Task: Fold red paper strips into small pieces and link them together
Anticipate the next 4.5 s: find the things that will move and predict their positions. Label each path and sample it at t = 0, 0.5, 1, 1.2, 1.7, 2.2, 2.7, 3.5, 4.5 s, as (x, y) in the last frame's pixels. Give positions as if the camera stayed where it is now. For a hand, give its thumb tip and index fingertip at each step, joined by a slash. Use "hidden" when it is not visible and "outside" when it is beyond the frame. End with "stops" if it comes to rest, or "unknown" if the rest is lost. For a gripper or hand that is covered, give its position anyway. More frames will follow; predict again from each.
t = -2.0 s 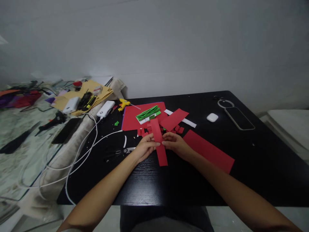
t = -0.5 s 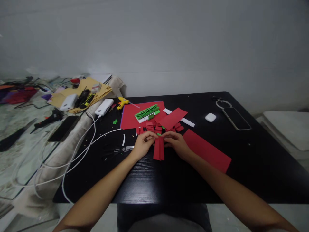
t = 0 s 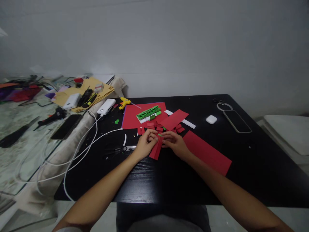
left hand: (159, 138)/(157, 133) (159, 139)/(158, 135) (159, 137)/(160, 137) (158, 137)/(161, 136) (157, 145)/(160, 136) (158, 143)/(158, 139) (159, 144)/(157, 140) (162, 144)/(156, 142) (161, 142)/(157, 134)
right hand: (162, 142)/(161, 136) (162, 148)/(157, 143) (162, 147)/(160, 144) (161, 145)/(162, 143) (161, 147)/(163, 143) (162, 146)/(161, 140) (162, 147)/(159, 141) (162, 143)/(162, 138) (161, 143)/(162, 142)

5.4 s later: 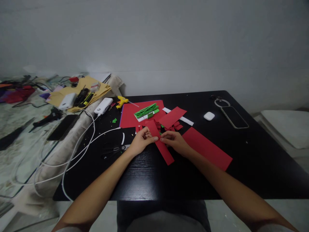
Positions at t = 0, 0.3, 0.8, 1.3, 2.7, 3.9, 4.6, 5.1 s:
bunch of long red paper strips: (158, 140) (159, 140) (159, 143) (157, 147) (161, 149) (160, 143) (160, 139) (159, 139)
left hand: (158, 139)/(156, 133) (160, 140)/(158, 137) (157, 142)/(157, 141) (155, 143)/(158, 143) (156, 145)/(160, 144) (159, 143)/(156, 142) (161, 139)/(156, 136) (160, 137)/(156, 135)
right hand: (160, 139)/(160, 138) (161, 138)/(161, 137) (162, 139)/(161, 136) (162, 146)/(158, 143) (165, 146)/(161, 145) (160, 143)/(162, 140) (161, 139)/(162, 137) (160, 139)/(161, 136)

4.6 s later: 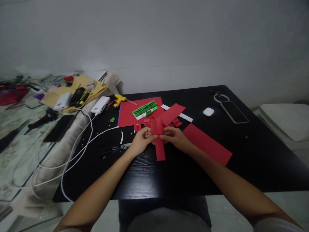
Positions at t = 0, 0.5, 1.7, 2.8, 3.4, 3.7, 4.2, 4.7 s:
left hand: (160, 137)/(155, 134) (159, 135)/(155, 133) (159, 135)/(157, 133) (159, 135)/(158, 134) (157, 133)/(153, 128) (158, 135)/(154, 127) (156, 135)/(154, 127) (158, 136)/(156, 135)

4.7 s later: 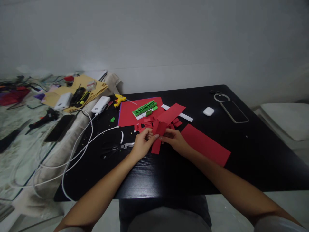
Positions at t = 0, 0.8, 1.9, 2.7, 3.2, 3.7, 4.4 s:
left hand: (159, 136)/(157, 134) (155, 132)/(155, 127) (151, 134)/(152, 130) (158, 138)/(158, 132) (157, 137)/(159, 131) (158, 138)/(159, 133) (161, 137)/(160, 135)
right hand: (159, 138)/(158, 135) (160, 134)/(159, 133) (162, 134)/(165, 131) (161, 134)/(163, 130) stops

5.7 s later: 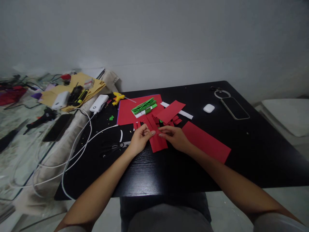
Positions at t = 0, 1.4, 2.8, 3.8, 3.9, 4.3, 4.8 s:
right hand: (159, 135)/(157, 130) (164, 135)/(159, 133) (162, 133)/(159, 132) (161, 132)/(160, 134) (161, 132)/(160, 134) (160, 132)/(160, 136) (159, 136)/(158, 131)

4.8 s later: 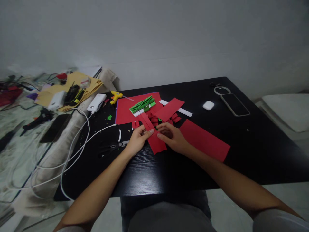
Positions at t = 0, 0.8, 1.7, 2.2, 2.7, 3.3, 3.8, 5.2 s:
bunch of long red paper strips: (153, 133) (153, 133) (154, 131) (156, 132) (157, 130) (160, 132) stops
left hand: (156, 131)/(156, 129) (156, 132)/(156, 129) (152, 129)/(153, 125) (154, 133)/(152, 123) (154, 133)/(152, 130) (155, 133)/(153, 132) (156, 134)/(154, 130) (156, 132)/(157, 131)

